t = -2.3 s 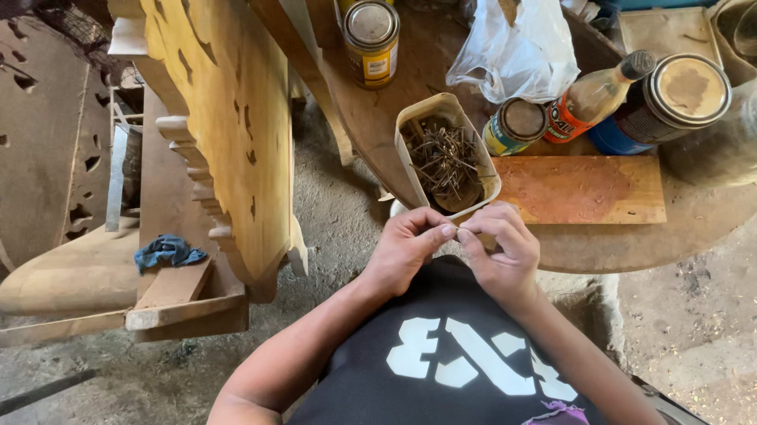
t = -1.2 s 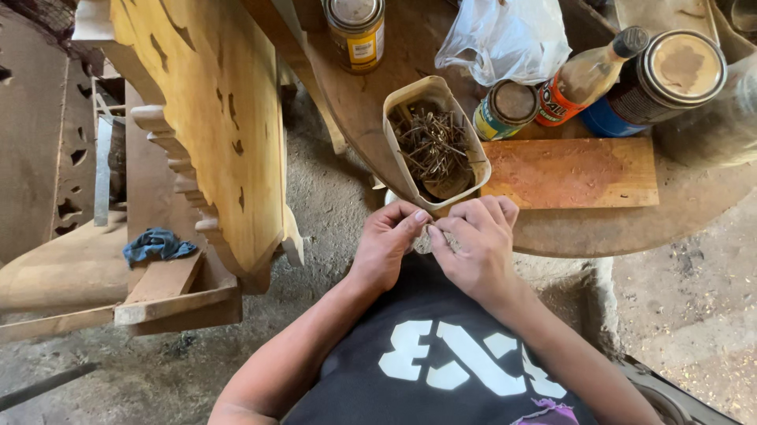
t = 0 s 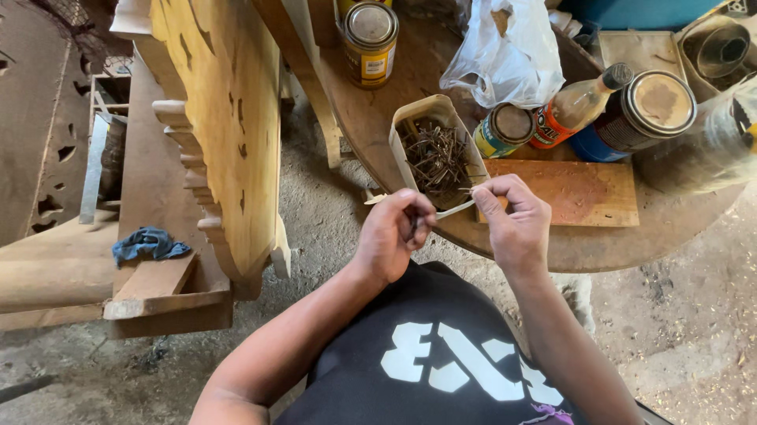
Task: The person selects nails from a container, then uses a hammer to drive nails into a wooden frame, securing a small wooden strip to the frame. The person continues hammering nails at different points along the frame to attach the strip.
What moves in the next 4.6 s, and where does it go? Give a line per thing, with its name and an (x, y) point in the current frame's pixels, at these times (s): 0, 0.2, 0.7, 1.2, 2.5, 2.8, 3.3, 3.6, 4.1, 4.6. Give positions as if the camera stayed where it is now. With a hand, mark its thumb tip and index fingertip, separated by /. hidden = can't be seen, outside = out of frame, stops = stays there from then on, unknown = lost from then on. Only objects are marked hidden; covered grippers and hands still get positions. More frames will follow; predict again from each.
handful of nails: (471, 192) (455, 198) (476, 187) (473, 194) (432, 268) (291, 390) outside hidden hidden hidden
left hand: (407, 195)/(423, 211) (438, 196)/(444, 197) (428, 167)/(431, 160) (421, 193)/(428, 191) (424, 265)/(423, 261) (260, 374)/(280, 363) outside outside outside outside
right hand: (477, 192)/(478, 195) (464, 201)/(468, 200) (484, 199)/(485, 182) (483, 205)/(489, 192) (435, 276)/(437, 269) (343, 354)/(342, 349) outside outside outside outside

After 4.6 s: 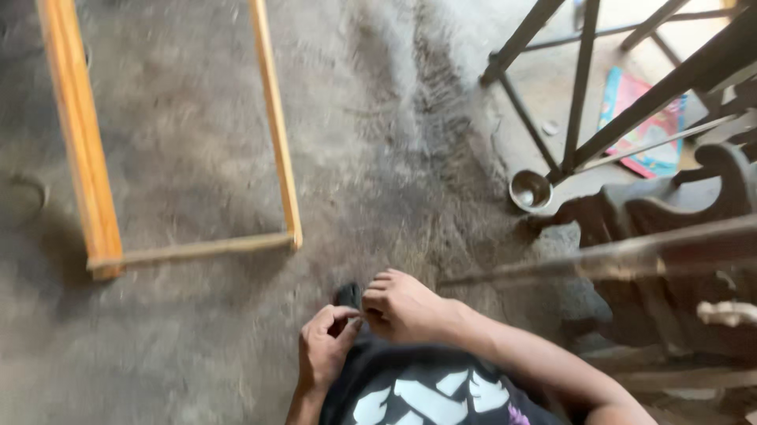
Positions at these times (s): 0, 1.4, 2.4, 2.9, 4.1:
left hand: (357, 321)/(354, 315) outside outside outside outside
right hand: (372, 322)/(374, 316) outside outside outside outside

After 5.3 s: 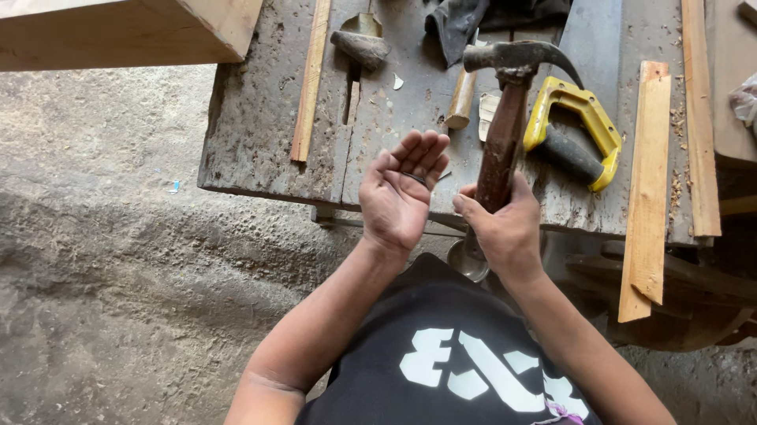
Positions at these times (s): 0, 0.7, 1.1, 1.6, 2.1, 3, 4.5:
claw hammer with wooden handle: (506, 128) (464, 125) (467, 122) (482, 121) (497, 131) (435, 147) (464, 209)
handful of nails: (413, 178) (411, 185) (413, 188) (421, 195) (433, 207) (419, 202) hidden
single steel nail: (444, 176) hidden hidden hidden hidden hidden (408, 185)
left hand: (386, 151)/(417, 136) (361, 161)/(417, 144) (372, 161)/(420, 143) (412, 181)/(423, 146) (430, 206)/(432, 149) (416, 170)/(415, 149) (411, 186)/(395, 187)
right hand: (458, 199)/(475, 189) (430, 198)/(450, 180) (430, 193)/(447, 175) (434, 188)/(454, 174) (441, 190)/(461, 178) (426, 195)/(447, 175) (488, 261)/(488, 203)

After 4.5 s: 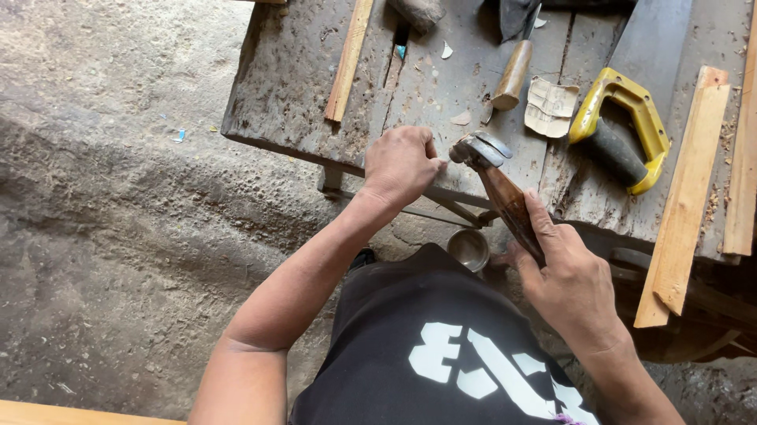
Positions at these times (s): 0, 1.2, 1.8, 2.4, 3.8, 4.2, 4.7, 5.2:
claw hammer with wooden handle: (503, 194) (508, 193) (548, 200) (526, 193) (532, 182) (532, 186) (558, 182) (548, 165)
single steel nail: (445, 162) (449, 164) (479, 159) stops
left hand: (447, 164)/(430, 162) (448, 166)/(429, 161) (454, 145)/(436, 145) (453, 160)/(437, 162) (460, 156)/(442, 155) (457, 157)/(442, 152) (451, 132)/(446, 135) (387, 111)/(455, 113)
right hand: (518, 250)/(533, 190) (520, 245)/(534, 188) (543, 250)/(579, 198) (525, 243)/(555, 191) (530, 233)/(562, 177) (527, 238)/(563, 182) (541, 234)/(591, 182) (509, 229)/(527, 220)

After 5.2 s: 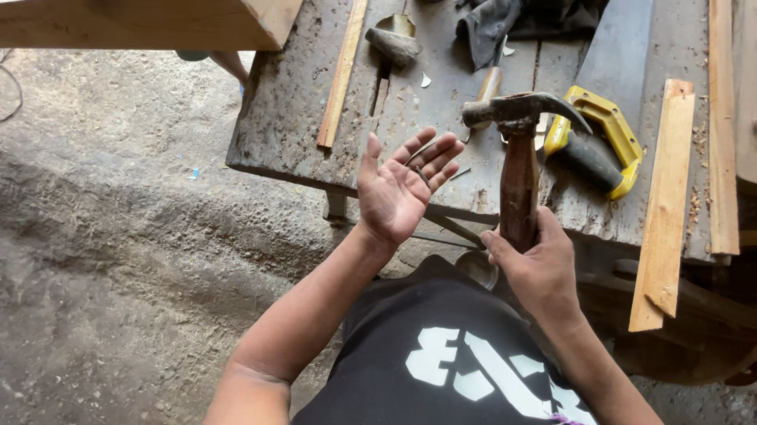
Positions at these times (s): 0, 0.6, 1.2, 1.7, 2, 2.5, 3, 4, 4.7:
claw hammer with wooden handle: (519, 172) (684, 240) (696, 265) (725, 284) (673, 306) (452, 407) outside outside outside
mitered wooden strip with reddish tip: (658, 204) (658, 204) (658, 204) (729, 211) (606, 253) outside outside outside outside
pale mitered wooden strip: (671, 204) (671, 204) (671, 204) (708, 212) (606, 222) (378, 417) outside outside outside
left hand: (368, 133)/(431, 132) (435, 161)/(438, 165) (457, 147)/(447, 152) (438, 169)/(443, 177) (439, 334)/(455, 348) outside outside outside outside
right hand: (489, 234)/(505, 226) (617, 261)/(649, 254) (655, 260)/(700, 275) (665, 283)/(696, 288) (629, 331)/(658, 318) outside/(446, 409) outside outside outside

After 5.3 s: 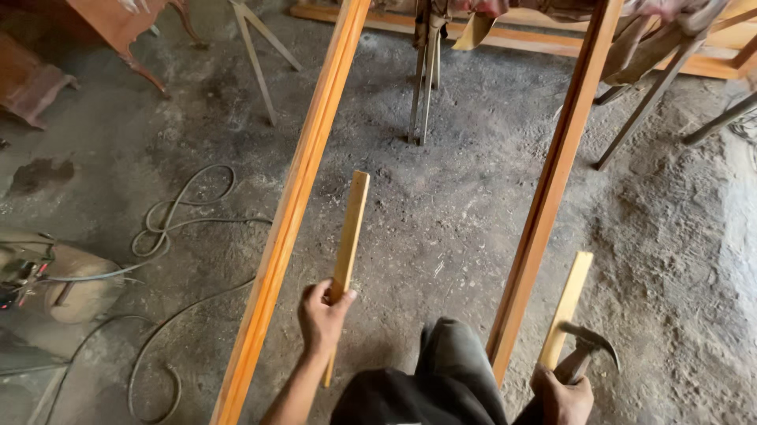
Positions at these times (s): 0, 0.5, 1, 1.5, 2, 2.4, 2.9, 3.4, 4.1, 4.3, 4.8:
claw hammer with wooden handle: (574, 366) (584, 212) (532, 103) (503, 30) outside outside outside outside outside outside outside
mitered wooden strip with reddish tip: (343, 272) (366, 139) (369, 15) outside outside outside outside outside stops
pale mitered wooden strip: (565, 313) (565, 201) (500, 62) (500, 62) (500, 62) (500, 62) (500, 62) hidden hidden hidden hidden
left hand: (353, 294)/(336, 284) (377, 155)/(362, 154) (376, 44)/(362, 35) outside outside outside outside outside outside outside outside
right hand: (541, 368)/(556, 378) (564, 218)/(575, 223) (520, 114)/(536, 110) (496, 42)/(508, 39) outside outside outside outside outside outside outside

